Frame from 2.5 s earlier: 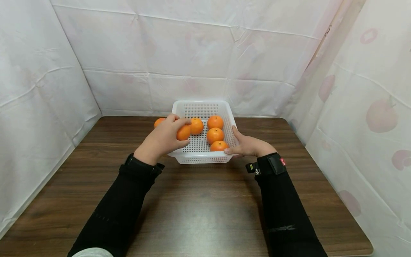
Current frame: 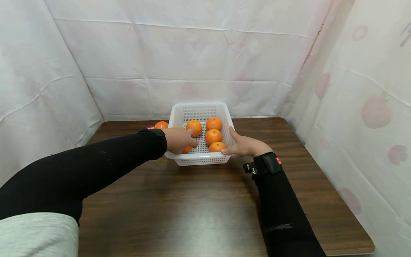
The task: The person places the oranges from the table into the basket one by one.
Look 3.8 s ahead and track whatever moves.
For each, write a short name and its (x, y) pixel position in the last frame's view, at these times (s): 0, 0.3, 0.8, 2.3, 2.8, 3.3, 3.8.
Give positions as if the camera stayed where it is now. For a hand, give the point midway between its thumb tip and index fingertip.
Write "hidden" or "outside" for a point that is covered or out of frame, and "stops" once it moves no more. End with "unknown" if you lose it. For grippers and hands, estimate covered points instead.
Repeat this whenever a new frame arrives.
orange: (186, 146) (187, 146) (190, 147) (198, 136) stops
left hand: (188, 151) (190, 152) (191, 150) (189, 148) (189, 143) (186, 143) (179, 133)

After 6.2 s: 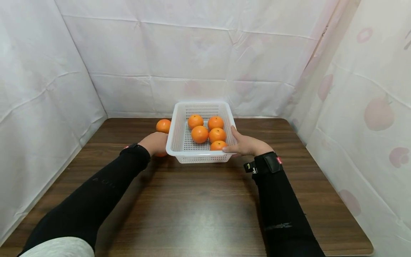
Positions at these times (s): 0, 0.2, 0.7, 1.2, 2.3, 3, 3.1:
orange: (161, 149) (160, 151) (159, 155) (157, 157) (147, 131) (156, 129) (161, 129)
left hand: (172, 147) (172, 149) (171, 153) (166, 156) (153, 134) (161, 132) (165, 133)

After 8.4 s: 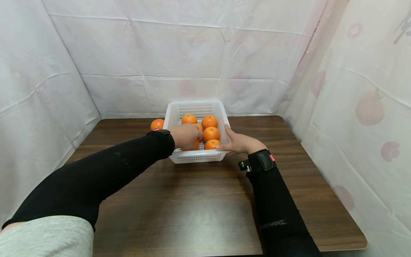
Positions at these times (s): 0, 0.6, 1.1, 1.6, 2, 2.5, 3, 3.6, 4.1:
orange: (191, 144) (190, 144) (193, 142) (195, 137) stops
left hand: (195, 145) (193, 144) (195, 142) (194, 141) (191, 144) (190, 144) (188, 142) (178, 133) (167, 126)

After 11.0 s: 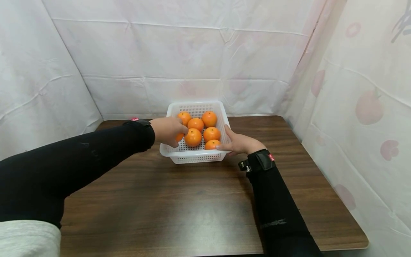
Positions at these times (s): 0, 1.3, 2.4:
orange: (176, 136) hidden (184, 148)

